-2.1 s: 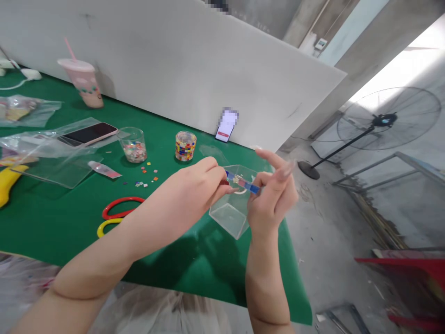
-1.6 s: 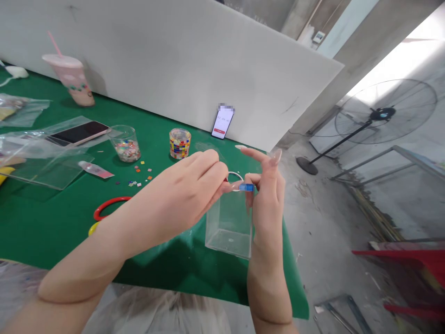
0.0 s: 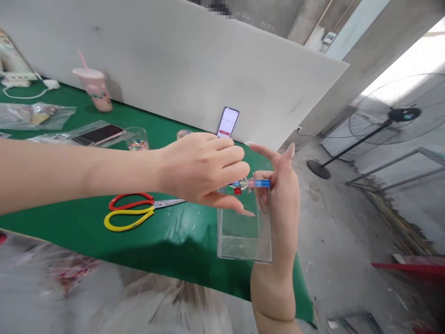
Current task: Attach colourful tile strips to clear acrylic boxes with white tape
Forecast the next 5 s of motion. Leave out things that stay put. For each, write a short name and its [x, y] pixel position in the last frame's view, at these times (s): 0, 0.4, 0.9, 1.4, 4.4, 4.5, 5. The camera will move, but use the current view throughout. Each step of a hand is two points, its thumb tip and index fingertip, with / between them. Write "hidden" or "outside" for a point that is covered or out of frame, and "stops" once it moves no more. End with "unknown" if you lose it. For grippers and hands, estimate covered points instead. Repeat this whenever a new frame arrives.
clear acrylic box with colourful tiles: [244, 221] [247, 232] [252, 243] [256, 251] hidden hidden [268, 242]
left hand: [243, 209]/[217, 184] [256, 210]/[240, 185] [259, 209]/[246, 194] [264, 213]/[242, 204] [286, 251]/[254, 258] [286, 262]/[272, 246] [261, 217]/[277, 185]
right hand: [296, 142]/[247, 148] [308, 145]/[255, 148] [330, 152]/[268, 152] [336, 163]/[271, 151] unknown

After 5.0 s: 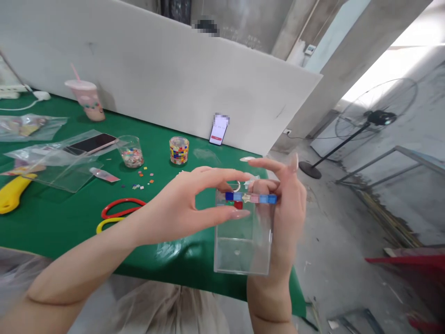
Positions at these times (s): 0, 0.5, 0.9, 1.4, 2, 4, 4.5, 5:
clear acrylic box with colourful tiles: [243, 232] [240, 219] [231, 210] [232, 209] [225, 209] [223, 214] [236, 215] [207, 215]
plain clear acrylic piece: [64, 173] [64, 173] [64, 173] [64, 173] [64, 173] hidden hidden [49, 182]
left hand: [240, 212]/[252, 183] [237, 197]/[250, 189] [233, 193]/[243, 186] [233, 189]/[243, 187] [230, 195]/[239, 194] unknown
right hand: [294, 153]/[247, 166] [288, 151]/[248, 160] [274, 145]/[243, 156] [275, 144]/[245, 154] [272, 149]/[244, 150] [250, 154]/[233, 153] [271, 157]/[251, 153] [222, 190]/[219, 185]

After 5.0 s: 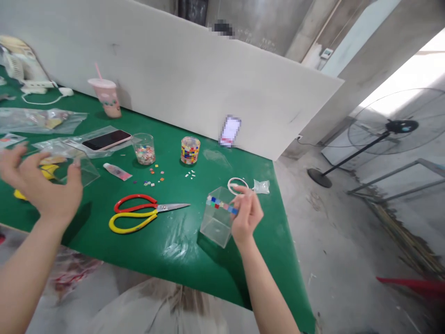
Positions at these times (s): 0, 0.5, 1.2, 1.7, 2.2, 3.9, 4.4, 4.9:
clear acrylic box with colourful tiles: [219, 217] [219, 209] [213, 202] [213, 202] [215, 204] [211, 202] stops
white tape roll: [238, 186] [238, 186] [238, 186] [238, 186] [238, 186] [254, 171] [203, 165] [202, 163]
left hand: [83, 163]/[54, 150] [189, 180]/[187, 173] [160, 180]/[155, 174] unknown
right hand: [237, 193]/[233, 187] [220, 207]/[226, 195] [211, 204]/[218, 193] [211, 210]/[218, 197] [216, 208]/[224, 195] [265, 175]/[261, 182] [199, 193]/[203, 183] [197, 195]/[203, 197]

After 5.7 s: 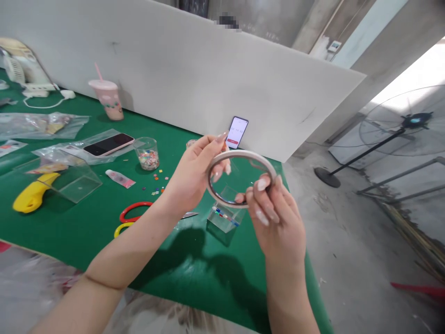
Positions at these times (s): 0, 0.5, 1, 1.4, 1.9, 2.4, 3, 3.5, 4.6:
white tape roll: [242, 179] [254, 200] [239, 199] [274, 185] [290, 182] [275, 188] [308, 194] [282, 217] [281, 218]
left hand: [233, 131]/[223, 160] [275, 170]/[248, 185] [240, 141]/[237, 159] [230, 180]/[250, 183] [239, 199]/[268, 190] [235, 192]/[249, 197] [246, 208]/[270, 207] [243, 203]/[258, 205] [258, 209]/[281, 202]
right hand: [272, 178]/[257, 191] [274, 196]/[254, 216] [248, 223]/[224, 224] [252, 221]/[235, 202] [263, 208]/[248, 198] [261, 201]/[249, 189] [272, 207]/[286, 190] [265, 212]/[265, 191] unknown

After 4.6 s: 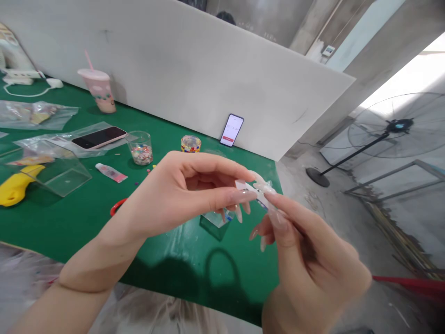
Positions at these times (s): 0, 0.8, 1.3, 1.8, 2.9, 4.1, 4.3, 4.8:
white tape roll: [268, 203] [268, 231] [269, 235] [269, 236] [269, 236] [270, 235] [271, 236] [276, 236]
left hand: [247, 197]/[268, 187] [248, 224]/[264, 224] [246, 231]/[264, 235] [248, 232]/[268, 238] [249, 234]/[266, 242] [255, 236]/[266, 239] [258, 239]/[266, 238] [252, 228]/[267, 239]

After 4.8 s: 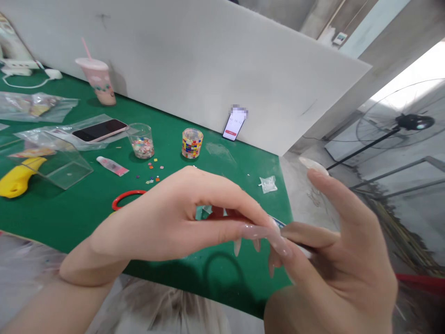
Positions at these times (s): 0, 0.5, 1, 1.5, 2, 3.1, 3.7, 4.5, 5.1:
white tape roll: [286, 238] [293, 241] [284, 233] [269, 214] [260, 208] [272, 232] [268, 201] [263, 195] [258, 190]
left hand: [260, 227]/[277, 241] [261, 224]/[276, 237] [257, 209]/[284, 201] [249, 191]/[281, 180] [245, 195]/[275, 178] [263, 217]/[310, 199] [255, 185]/[289, 176] [254, 182]/[273, 170] [246, 168]/[268, 141]
right hand: [271, 233]/[320, 173] [272, 233]/[320, 172] [267, 228]/[306, 167] [263, 215]/[294, 156] [264, 204]/[289, 153] [273, 209]/[284, 204] [278, 194]/[309, 151] [264, 184]/[288, 148] [271, 187]/[294, 192]

